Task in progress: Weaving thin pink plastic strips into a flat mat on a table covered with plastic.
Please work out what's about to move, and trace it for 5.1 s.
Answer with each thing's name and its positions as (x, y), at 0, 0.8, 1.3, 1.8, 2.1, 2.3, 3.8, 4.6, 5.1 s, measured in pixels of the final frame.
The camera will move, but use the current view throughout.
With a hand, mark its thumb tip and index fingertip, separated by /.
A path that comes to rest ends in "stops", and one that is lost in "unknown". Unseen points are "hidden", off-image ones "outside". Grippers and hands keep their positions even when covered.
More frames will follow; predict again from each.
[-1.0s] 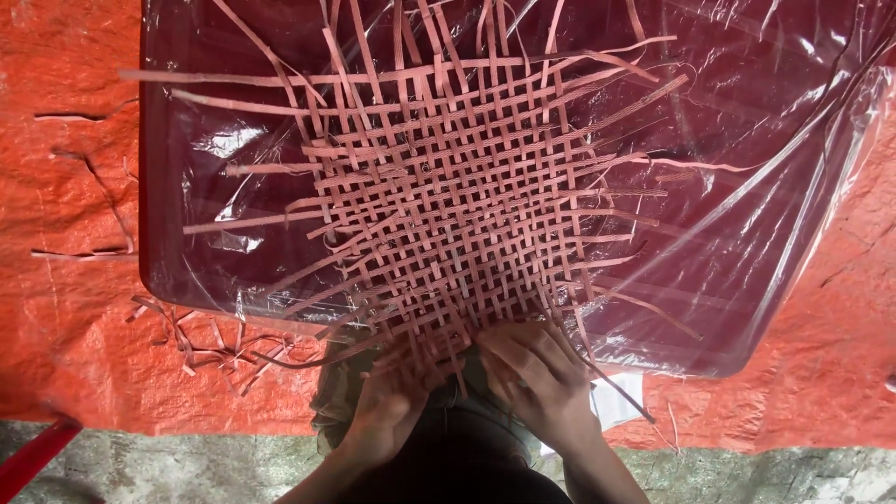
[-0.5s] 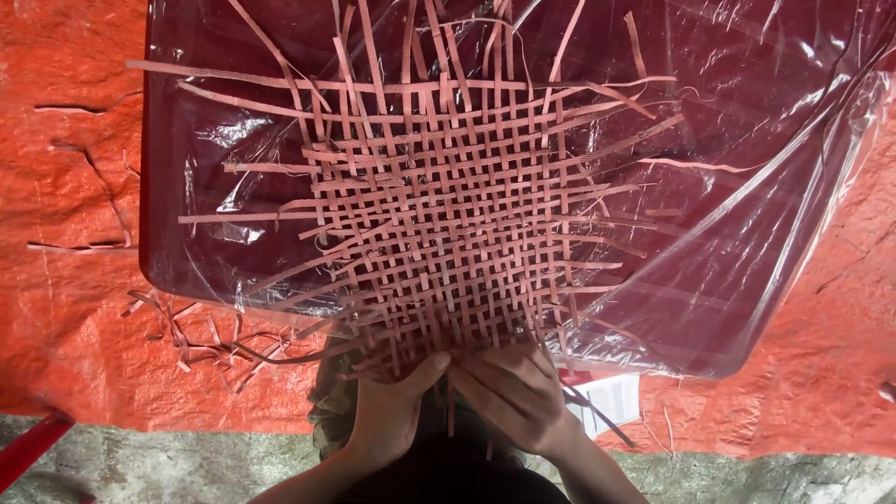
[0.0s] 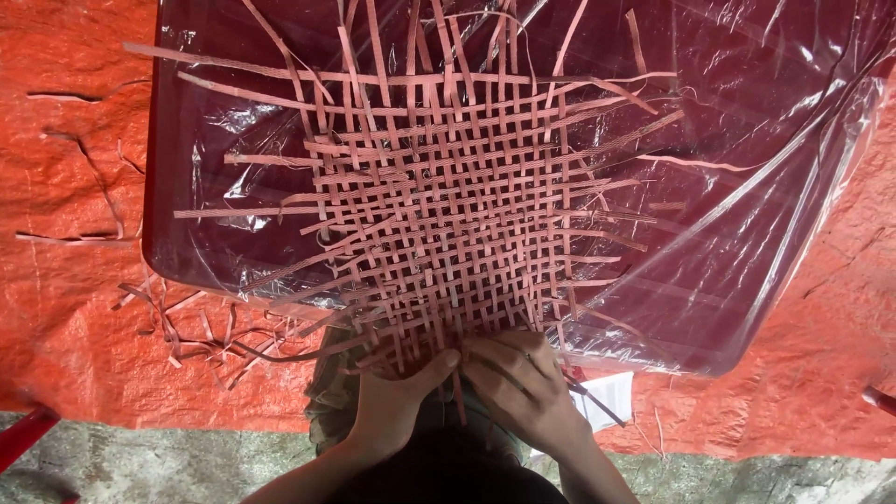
pink woven strip mat: (441, 224) (443, 228) (445, 225) (449, 226) (447, 222) (447, 223) (455, 226) stops
left hand: (450, 355)/(445, 331) (451, 360)/(448, 354) (449, 356)/(448, 348) (455, 359)/(455, 351) (454, 356)/(451, 345) (454, 356)/(453, 346) (453, 353)/(454, 341) (452, 355)/(456, 345) (456, 354)/(455, 350)
right hand: (461, 369)/(462, 364) (504, 411)/(480, 375) (471, 376)/(464, 357) (472, 341)/(483, 334) (461, 346)/(468, 336) (463, 349)/(465, 339) (467, 337)/(464, 338) (478, 337)/(469, 338) (455, 358)/(469, 346)

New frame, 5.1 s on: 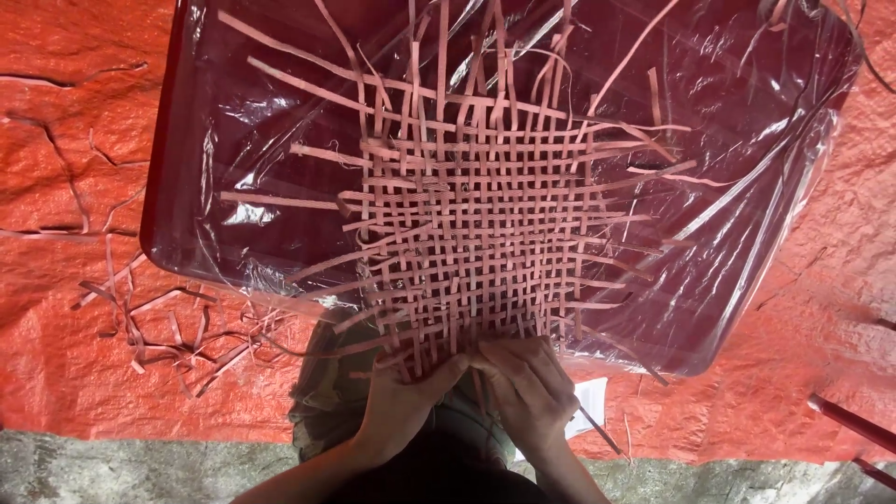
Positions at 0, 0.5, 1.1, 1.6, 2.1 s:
pink woven strip mat: (472, 235) (473, 229) (481, 232) (489, 227) (492, 230)

